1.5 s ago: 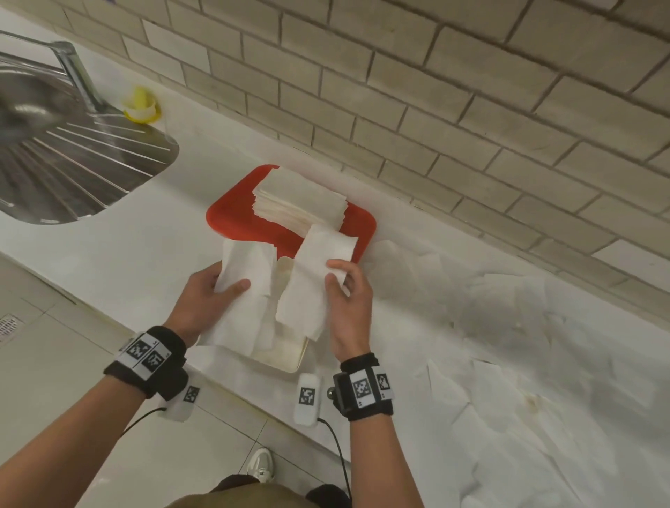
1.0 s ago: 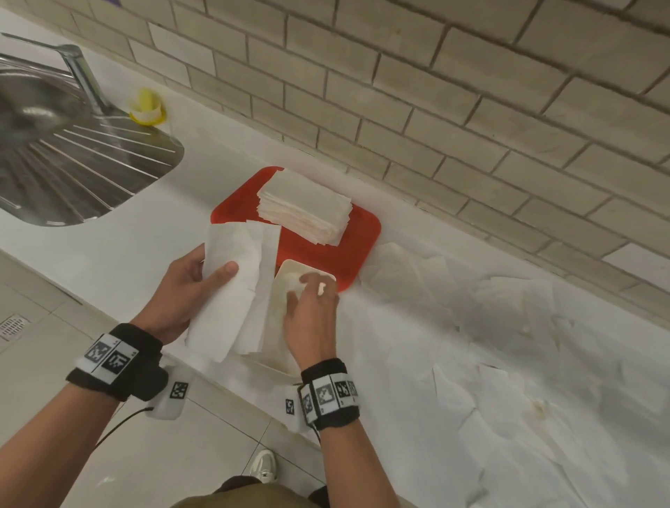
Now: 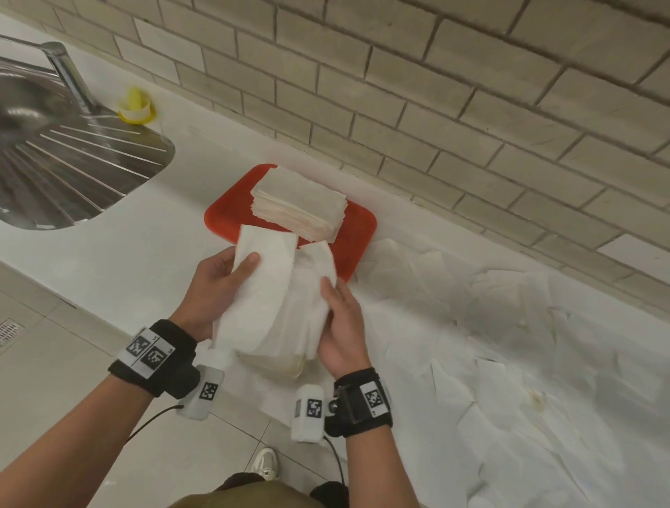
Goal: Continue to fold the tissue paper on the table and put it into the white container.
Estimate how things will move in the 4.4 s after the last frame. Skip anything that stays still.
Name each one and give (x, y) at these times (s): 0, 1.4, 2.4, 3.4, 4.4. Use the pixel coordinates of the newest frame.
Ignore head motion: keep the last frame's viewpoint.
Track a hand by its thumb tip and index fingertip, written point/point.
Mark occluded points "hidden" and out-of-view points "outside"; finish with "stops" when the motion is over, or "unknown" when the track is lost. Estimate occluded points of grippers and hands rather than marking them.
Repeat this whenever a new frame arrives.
bunch of white tissue sheets: (272, 296) (312, 325) (285, 296) (300, 320) (300, 320)
left hand: (254, 254)/(263, 257) (311, 306)/(302, 303) (282, 259)/(293, 268) (274, 359)/(315, 297) (428, 311)/(397, 281)
right hand: (318, 285)/(315, 277) (327, 325)/(332, 319) (302, 321)/(299, 309) (344, 325)/(343, 321) (433, 289)/(438, 284)

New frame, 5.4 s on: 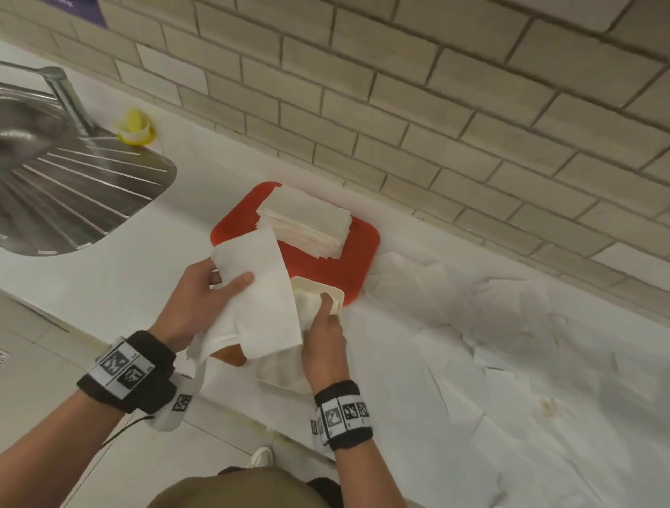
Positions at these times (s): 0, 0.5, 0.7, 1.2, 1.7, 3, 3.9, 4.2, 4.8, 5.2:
bunch of white tissue sheets: (254, 293) (229, 332) (223, 325) (265, 315) (290, 319) (298, 334) (316, 300) (316, 300) hidden hidden
white tissue sheets: hidden hidden hidden hidden hidden (399, 277) (415, 274) (430, 296) (284, 278) (296, 317)
left hand: (250, 272)/(246, 263) (265, 313)/(273, 284) (236, 302)/(252, 274) (259, 297)/(261, 286) (266, 359)/(297, 313) (312, 323)/(321, 306) (369, 322)/(363, 306) (418, 289)/(389, 256) (283, 260)/(275, 249) (286, 296)/(301, 275)
right hand: (310, 323)/(323, 290) (320, 302)/(320, 297) (315, 332)/(310, 315) (291, 306)/(285, 308) (311, 313)/(310, 324) (308, 343)/(308, 337) (422, 289)/(427, 280) (424, 297)/(421, 294) (318, 351)/(310, 325) (317, 343)/(312, 332)

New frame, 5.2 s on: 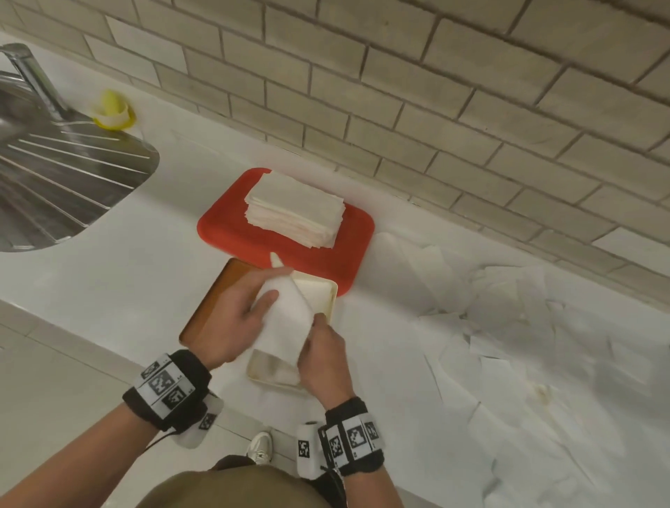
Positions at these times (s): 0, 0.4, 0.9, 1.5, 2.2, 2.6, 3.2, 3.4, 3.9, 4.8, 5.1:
white tissue sheets: (283, 317) (295, 334) (329, 310) (329, 310) hidden hidden hidden hidden hidden hidden hidden
white tissue sheet: (431, 272) (431, 272) (431, 272) (424, 263) (338, 303) (292, 332) (307, 331) (307, 331) (307, 331) hidden hidden
white tissue sheet: hidden (400, 254) (400, 254) (400, 254) (400, 254) (400, 254) (400, 254) (396, 235) (329, 271) (304, 331) (317, 329)
left hand: (274, 292)/(290, 270) (289, 339)/(294, 305) (275, 386)/(284, 339) (364, 326)/(362, 312) (338, 288)/(330, 238) (288, 304)/(298, 283) (306, 355)/(321, 307) (318, 328)/(321, 291) (317, 264)/(290, 253) (294, 357)/(323, 319) (284, 354)/(324, 311)
right hand: (308, 338)/(303, 327) (314, 327)/(315, 309) (340, 309)/(335, 304) (429, 270)/(424, 265) (357, 309)/(383, 280) (316, 336)/(309, 316) (400, 260)/(394, 247) (404, 240)/(410, 235) (341, 297)/(340, 286) (248, 394)/(257, 379) (337, 345)/(333, 350)

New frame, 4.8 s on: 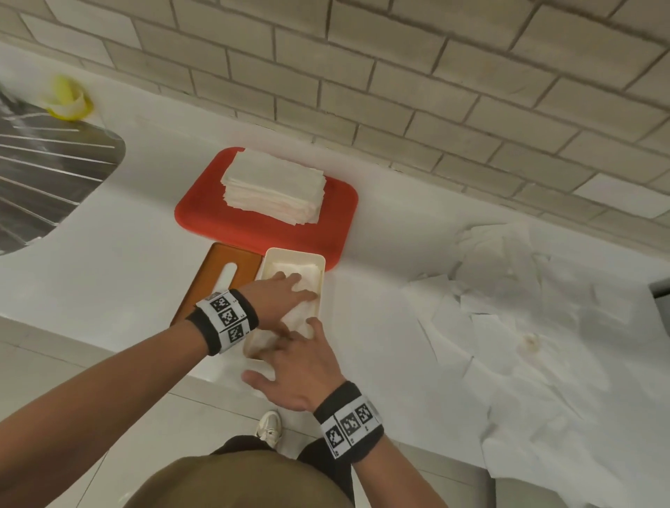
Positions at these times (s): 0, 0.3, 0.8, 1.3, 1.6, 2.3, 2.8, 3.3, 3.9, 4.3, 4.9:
bunch of white tissue sheets: (438, 309) (438, 309) (423, 297) (421, 269) (382, 253) (285, 282) (261, 277) (258, 285) (255, 285) (255, 262) (195, 256)
left hand: (288, 333)/(314, 293) (279, 331)/(314, 286) (355, 318)/(359, 299) (420, 287)/(397, 248) (371, 251)/(366, 231) (246, 250)/(269, 246) (224, 261)/(247, 251) (234, 267)/(251, 248) (226, 270)/(250, 256) (224, 256)/(247, 249) (176, 253)/(193, 248)
right hand: (246, 372)/(254, 358) (330, 315)/(326, 321) (435, 311)/(418, 277) (425, 272)/(435, 259) (415, 254)/(402, 250) (323, 254)/(358, 232) (299, 281)/(293, 279) (274, 256)/(288, 256) (271, 256)/(282, 257) (317, 237)/(328, 245) (287, 296)/(297, 303)

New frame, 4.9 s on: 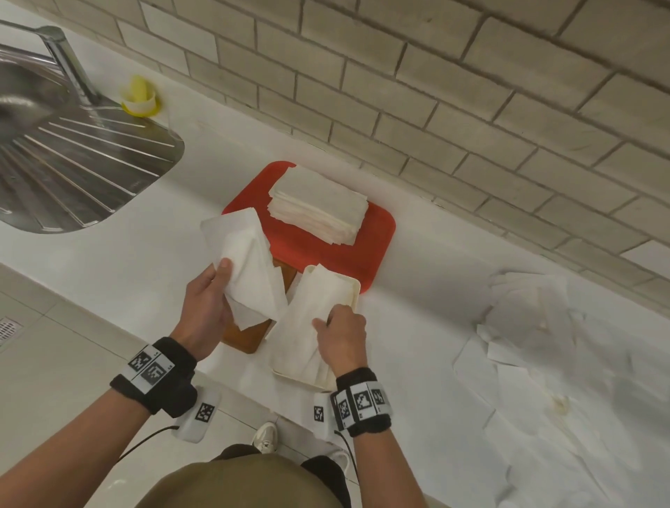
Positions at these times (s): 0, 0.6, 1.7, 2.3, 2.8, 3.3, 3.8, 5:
bunch of white tissue sheets: (246, 267) (268, 245) (313, 260) (310, 309) (329, 290) (311, 321) (340, 327) (303, 350)
left hand: (227, 260)/(241, 256) (241, 237)/(261, 233) (298, 269)/(311, 251) (323, 277)/(335, 281) (324, 293)/(317, 279) (308, 290)/(314, 296) (335, 344)/(328, 344) (285, 327)/(294, 328)
right hand: (319, 316)/(327, 324) (345, 316)/(344, 299) (338, 250)/(341, 254) (336, 274)/(347, 274) (357, 284)/(398, 250) (366, 298)/(366, 291) (350, 359)/(339, 315) (342, 358)/(364, 321)

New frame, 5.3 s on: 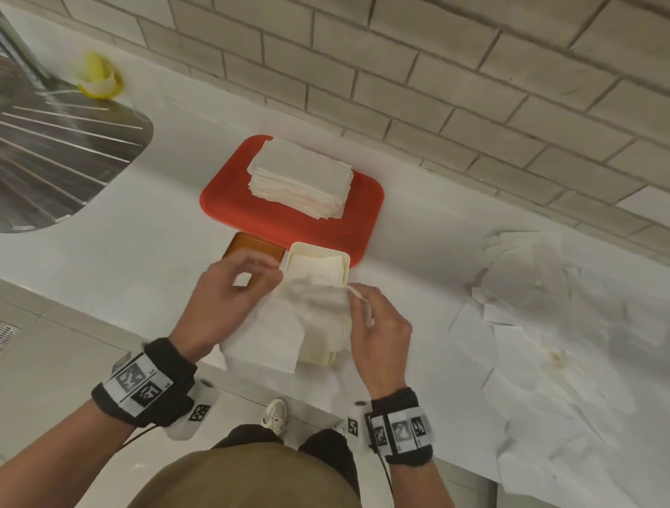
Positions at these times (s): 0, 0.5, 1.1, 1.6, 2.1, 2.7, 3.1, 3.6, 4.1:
bunch of white tissue sheets: (285, 325) (378, 280) (344, 253) (269, 318) (301, 287) (305, 302) (309, 315) (318, 309) (318, 309)
left hand: (279, 275)/(279, 271) (343, 353)/(324, 327) (274, 366)/(287, 359) (284, 247)/(239, 287) (300, 240)/(297, 266) (298, 317)/(280, 286) (308, 299)/(302, 290) (308, 360)/(316, 304) (478, 317)/(448, 306)
right hand: (355, 296)/(350, 288) (402, 280)/(398, 276) (353, 271)/(347, 264) (323, 273)/(319, 273) (315, 281)/(321, 286) (325, 269)/(319, 245) (328, 265)/(314, 244) (419, 291)/(426, 275) (551, 299)/(562, 307)

